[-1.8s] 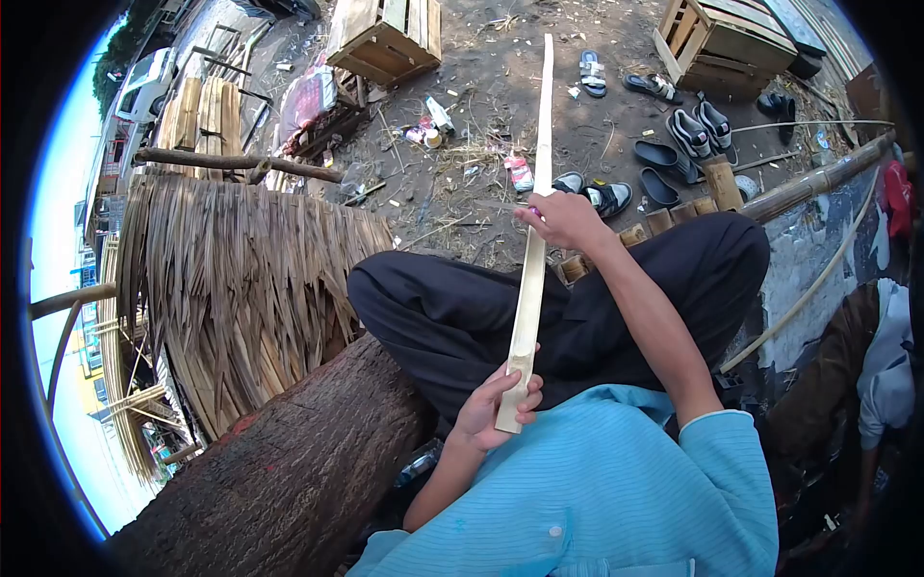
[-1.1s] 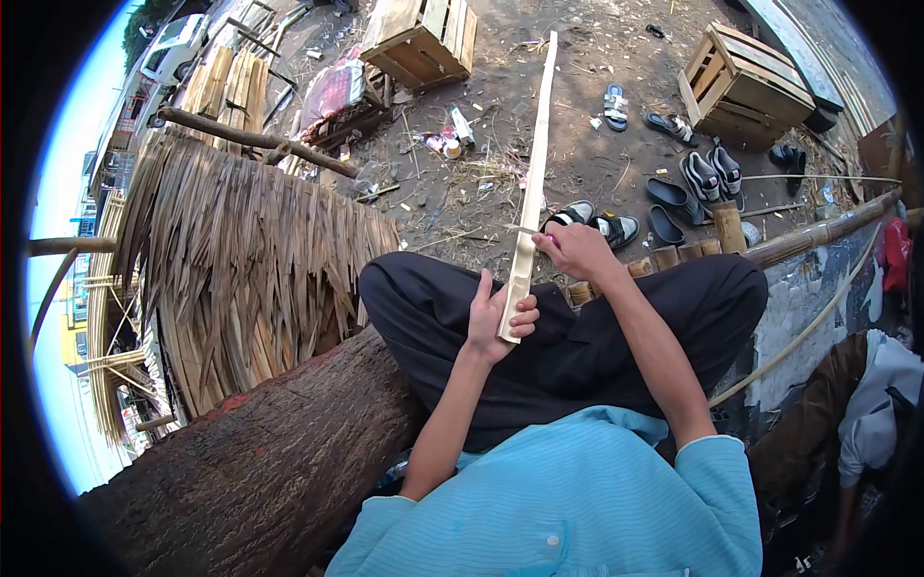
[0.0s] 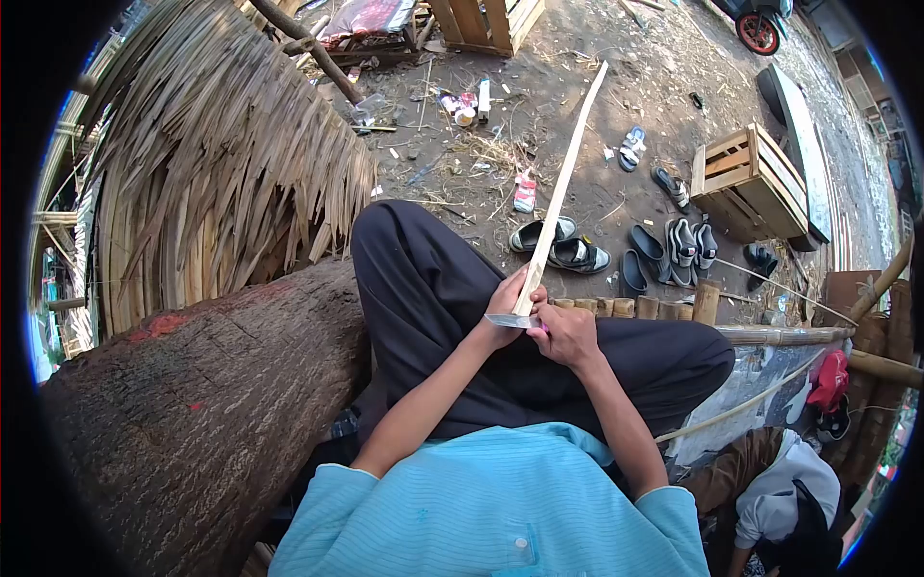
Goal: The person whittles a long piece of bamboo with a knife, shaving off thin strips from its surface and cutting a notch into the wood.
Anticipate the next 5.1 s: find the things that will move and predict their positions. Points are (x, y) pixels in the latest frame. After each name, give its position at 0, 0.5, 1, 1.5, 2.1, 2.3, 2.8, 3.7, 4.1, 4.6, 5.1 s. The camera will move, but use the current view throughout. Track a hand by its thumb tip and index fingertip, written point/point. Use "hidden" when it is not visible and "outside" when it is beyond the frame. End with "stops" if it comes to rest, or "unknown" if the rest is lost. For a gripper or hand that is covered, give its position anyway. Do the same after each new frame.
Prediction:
knife with pink handle: (520, 322) (536, 332) (537, 335) (536, 334) (539, 339) (533, 336) (537, 327) (533, 318) (550, 274) (550, 261) (549, 305)
left hand: (524, 266)/(541, 275) (543, 275)/(544, 254) (544, 276)/(543, 256) (546, 277)/(544, 256) (547, 275)/(546, 255) (547, 276)/(547, 256) (545, 275)/(545, 256) (533, 269)/(543, 255) (532, 273)/(550, 270) stops
right hand: (523, 328)/(545, 322) (540, 340)/(567, 338) (538, 341)/(565, 338) (538, 341)/(563, 338) (538, 344)/(565, 341) (535, 342)/(562, 339) (539, 332)/(563, 331) (537, 324)/(556, 324) (554, 275)/(574, 277) (557, 263)/(582, 270) (552, 305)/(570, 310)

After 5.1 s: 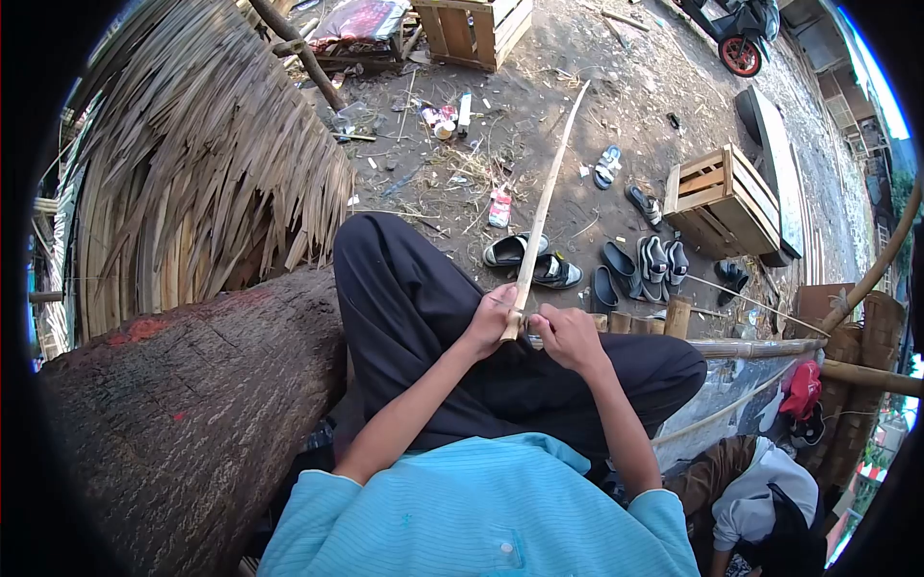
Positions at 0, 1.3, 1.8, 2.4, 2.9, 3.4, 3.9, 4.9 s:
knife with pink handle: (527, 320) (507, 340) (516, 330) (500, 331) (506, 314) (516, 293) (528, 272) (495, 333)
right hand: (530, 320)/(547, 325) (513, 348)/(539, 345) (518, 336)/(543, 336) (512, 336)/(533, 333) (515, 322)/(540, 318) (519, 305)/(545, 305) (532, 279)/(557, 284) (503, 337)/(517, 326)

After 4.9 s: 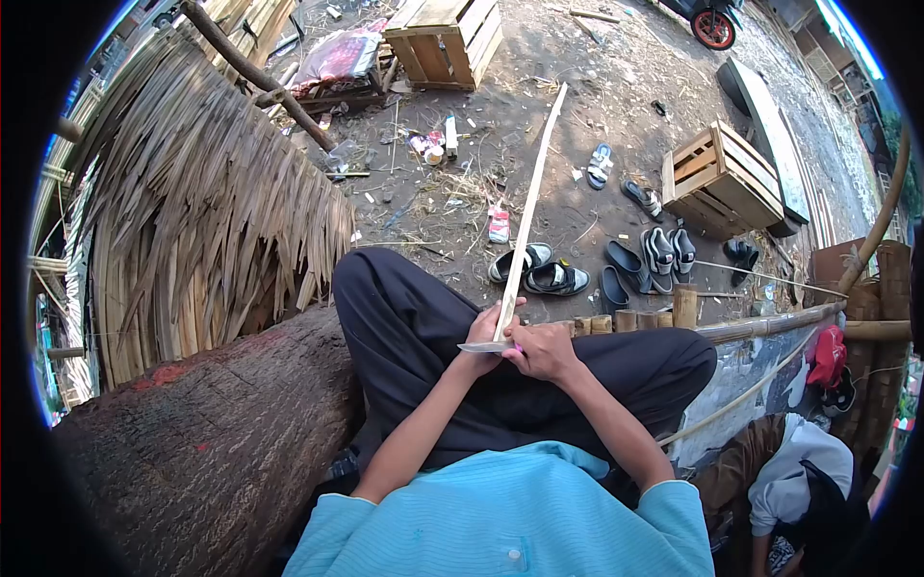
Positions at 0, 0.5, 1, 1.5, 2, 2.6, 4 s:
long pale bamboo strip: (528, 212) (531, 219) (528, 216) (527, 214) (539, 213) (548, 219) (555, 219)
knife with pink handle: (494, 348) (506, 342) (507, 349) (510, 349) (496, 344) (504, 319) (519, 297)
right hand: (500, 351)/(514, 338) (515, 346)/(535, 340) (513, 354)/(528, 352) (515, 355)/(532, 351) (504, 352)/(524, 350) (514, 327)/(533, 335) (529, 308)/(542, 316)

